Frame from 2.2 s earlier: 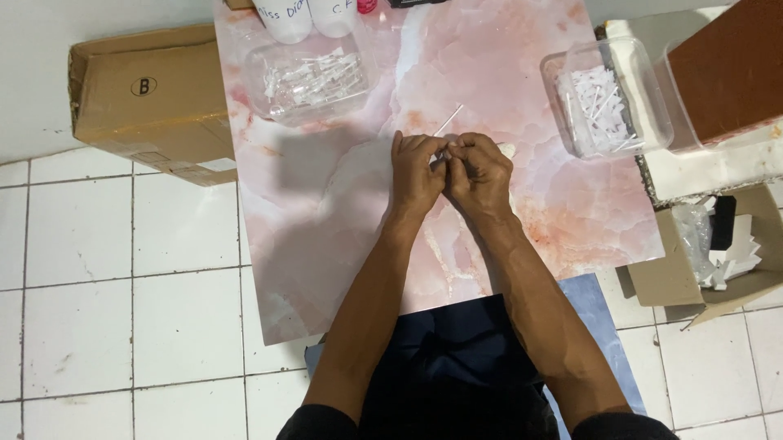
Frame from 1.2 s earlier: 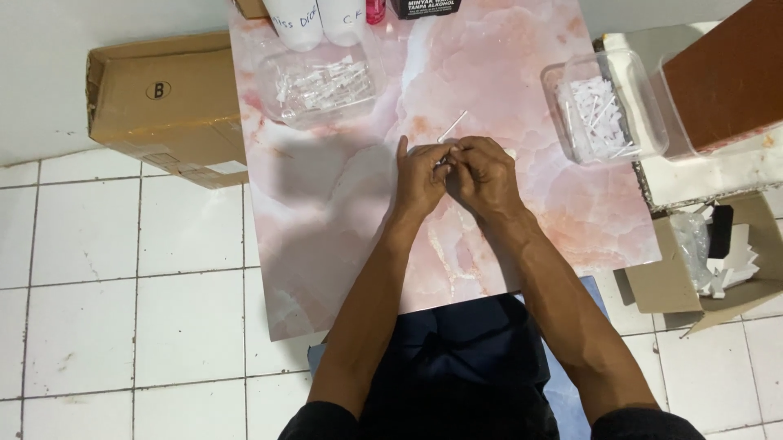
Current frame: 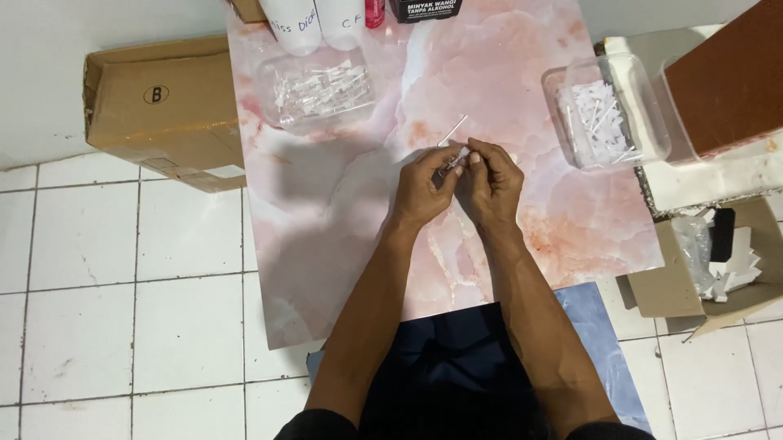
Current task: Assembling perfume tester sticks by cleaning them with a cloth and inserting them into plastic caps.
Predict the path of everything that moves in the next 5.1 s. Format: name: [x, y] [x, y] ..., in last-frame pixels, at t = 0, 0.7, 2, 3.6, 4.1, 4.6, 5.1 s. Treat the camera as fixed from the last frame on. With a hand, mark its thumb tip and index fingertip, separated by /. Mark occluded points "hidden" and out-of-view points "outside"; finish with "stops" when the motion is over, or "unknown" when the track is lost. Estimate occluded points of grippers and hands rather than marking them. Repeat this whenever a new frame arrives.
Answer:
small clear tester vial: [454, 163] [454, 165] [414, 110] hidden hidden hidden hidden
left hand: [461, 167]/[463, 146] [460, 169]/[458, 155] [402, 128]/[396, 106] [484, 201]/[473, 215] [690, 225]/[641, 236] outside outside
right hand: [471, 154]/[463, 141] [463, 154]/[462, 152] [430, 103]/[432, 95] unknown

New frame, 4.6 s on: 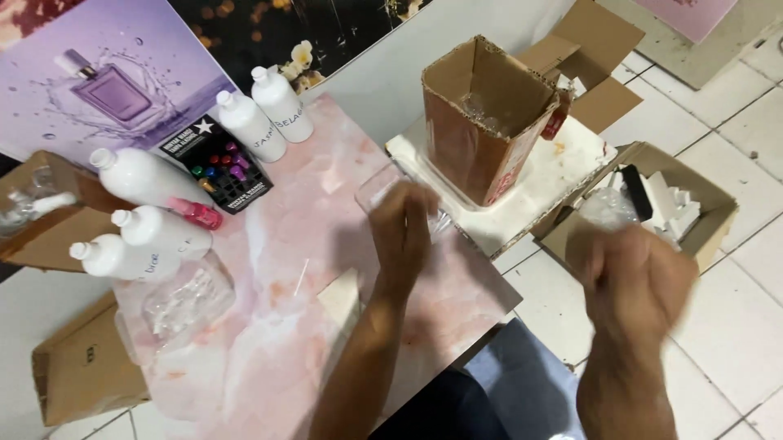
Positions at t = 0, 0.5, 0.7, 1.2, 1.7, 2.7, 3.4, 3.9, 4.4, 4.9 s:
white cloth: [341, 303] [341, 303] [341, 303] [341, 303] [341, 303] [341, 303] [341, 303] [341, 303] [334, 301] [313, 335]
small clear tester vial: hidden hidden hidden hidden hidden hidden [384, 120] [284, 272] [300, 337] [304, 343]
left hand: [415, 188]/[431, 218] [468, 79]/[471, 87] [466, 76]/[466, 87] [465, 119]/[464, 105] [479, 84]/[478, 89] [484, 48]/[484, 78] [362, 128]/[378, 114] [282, 280]/[281, 265] [307, 331]/[297, 326] [310, 344]/[310, 330]
right hand: [604, 258]/[612, 262] [500, 105]/[493, 113] [495, 128]/[493, 132] [486, 146]/[485, 146] [487, 160]/[494, 164] [483, 132]/[485, 136] [397, 127]/[400, 100] [301, 269]/[296, 263] [342, 306]/[344, 300] [330, 321]/[323, 322]

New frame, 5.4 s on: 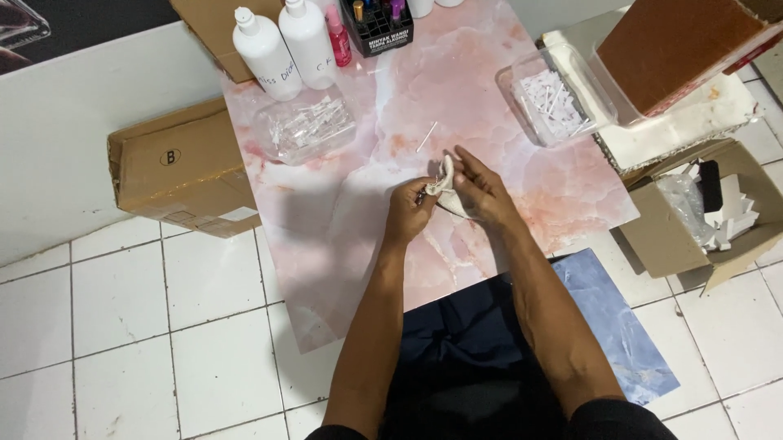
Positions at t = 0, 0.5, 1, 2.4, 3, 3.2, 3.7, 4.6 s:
white cloth: [447, 189] [452, 196] [476, 185] [437, 171] [437, 175] [437, 171] [439, 183] [421, 171]
small clear tester vial: [426, 192] [413, 186] hidden hidden hidden hidden hidden [412, 176]
left hand: [438, 190]/[442, 182] [424, 182]/[424, 177] [420, 188]/[425, 165] [429, 179]/[429, 164] [439, 187]/[435, 174] [440, 188]/[436, 179] [439, 185]/[431, 173] [414, 178]/[409, 160]
right hand: [457, 177]/[457, 151] [455, 191]/[463, 179] [503, 169]/[496, 168] [439, 173]/[438, 172] [442, 172]/[443, 172] [441, 167]/[438, 173] [440, 173]/[441, 173] [424, 188]/[422, 179]

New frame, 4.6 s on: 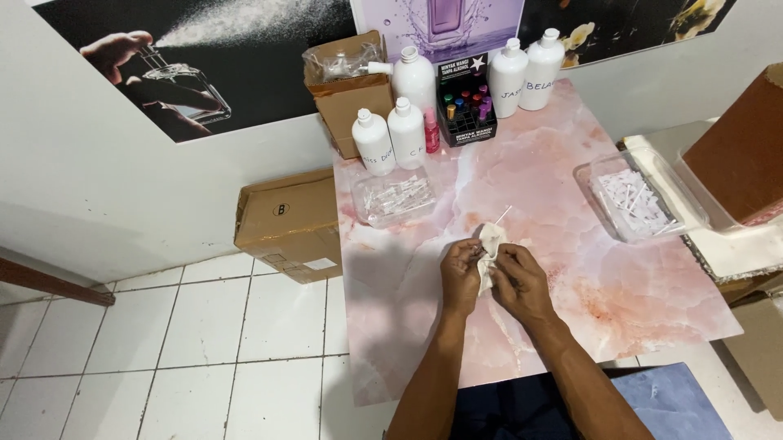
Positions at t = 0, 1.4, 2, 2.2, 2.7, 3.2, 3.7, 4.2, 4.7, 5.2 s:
white cloth: [489, 249] [503, 257] [503, 264] [498, 264] [498, 265] [506, 266] [502, 270] [511, 264] [510, 270] [537, 272]
small clear tester vial: [480, 253] [491, 251] hidden hidden hidden [489, 254] [493, 254] [496, 255] [495, 272] [485, 259]
left hand: [482, 255]/[478, 238] [492, 254]/[489, 249] [497, 260]/[497, 258] [490, 260]/[495, 257] [483, 257]/[493, 258] [498, 265]/[491, 242] [491, 258]/[491, 247] [502, 265]/[493, 249] [499, 274]/[502, 260] [490, 262]/[489, 247]
right hand: [491, 265]/[489, 257] [506, 261]/[507, 256] [509, 261]/[504, 263] [501, 268]/[500, 261] [498, 272]/[501, 258] [500, 270]/[504, 258] [501, 264]/[501, 258] [512, 257]/[505, 252] [513, 260]/[507, 263] [584, 253]/[551, 235]

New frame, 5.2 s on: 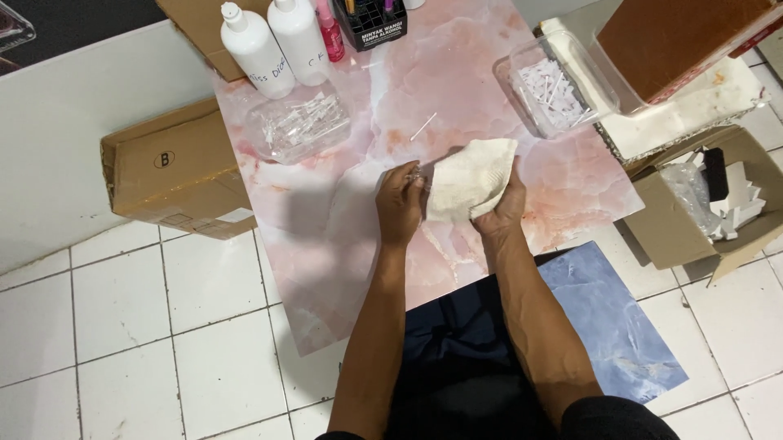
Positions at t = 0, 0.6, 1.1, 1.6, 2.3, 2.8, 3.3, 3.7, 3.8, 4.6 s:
white cloth: [469, 181] [435, 183] [436, 189] [442, 184] [441, 183] [443, 184] [440, 188] [446, 182] [446, 184] [438, 196]
small clear tester vial: [415, 176] hidden hidden hidden hidden hidden hidden [425, 193] [426, 184] [424, 179]
left hand: [420, 179]/[417, 163] [432, 177]/[429, 166] [424, 182]/[431, 172] [426, 191]/[433, 182] [429, 185]/[431, 171] [432, 187]/[434, 175] [429, 184]/[431, 176] [436, 193]/[435, 177] [432, 184]/[428, 165] [426, 181]/[423, 170]
right hand: [512, 153]/[479, 139] [450, 160]/[467, 145] [438, 183]/[440, 176] [442, 176]/[442, 180] [444, 181]/[441, 173] [444, 177]/[440, 175] [445, 186]/[441, 178] [450, 175]/[443, 178] [444, 177]/[439, 178] [428, 192]/[434, 181]

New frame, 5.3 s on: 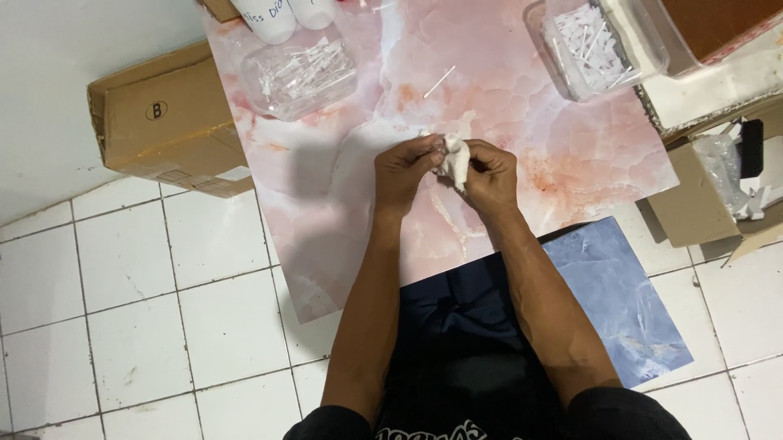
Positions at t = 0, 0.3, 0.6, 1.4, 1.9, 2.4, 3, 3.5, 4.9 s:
white cloth: [455, 160] [453, 161] [454, 162] [464, 146] [466, 156] [457, 154] [448, 163] [481, 142] [444, 162]
left hand: [441, 153]/[434, 135] [441, 153]/[443, 133] [442, 156]/[436, 131] [446, 142]/[448, 119] [446, 142]/[443, 124] [442, 142]/[444, 131] [443, 144]/[446, 138] [431, 138]/[437, 128] [440, 162]/[442, 120]
right hand: [443, 154]/[446, 160] [449, 148]/[446, 151] [455, 147]/[453, 145] [462, 129]/[458, 131] [469, 150]/[462, 135] [450, 148]/[453, 135] [451, 151]/[442, 142] [489, 128]/[489, 115] [454, 139]/[449, 138]

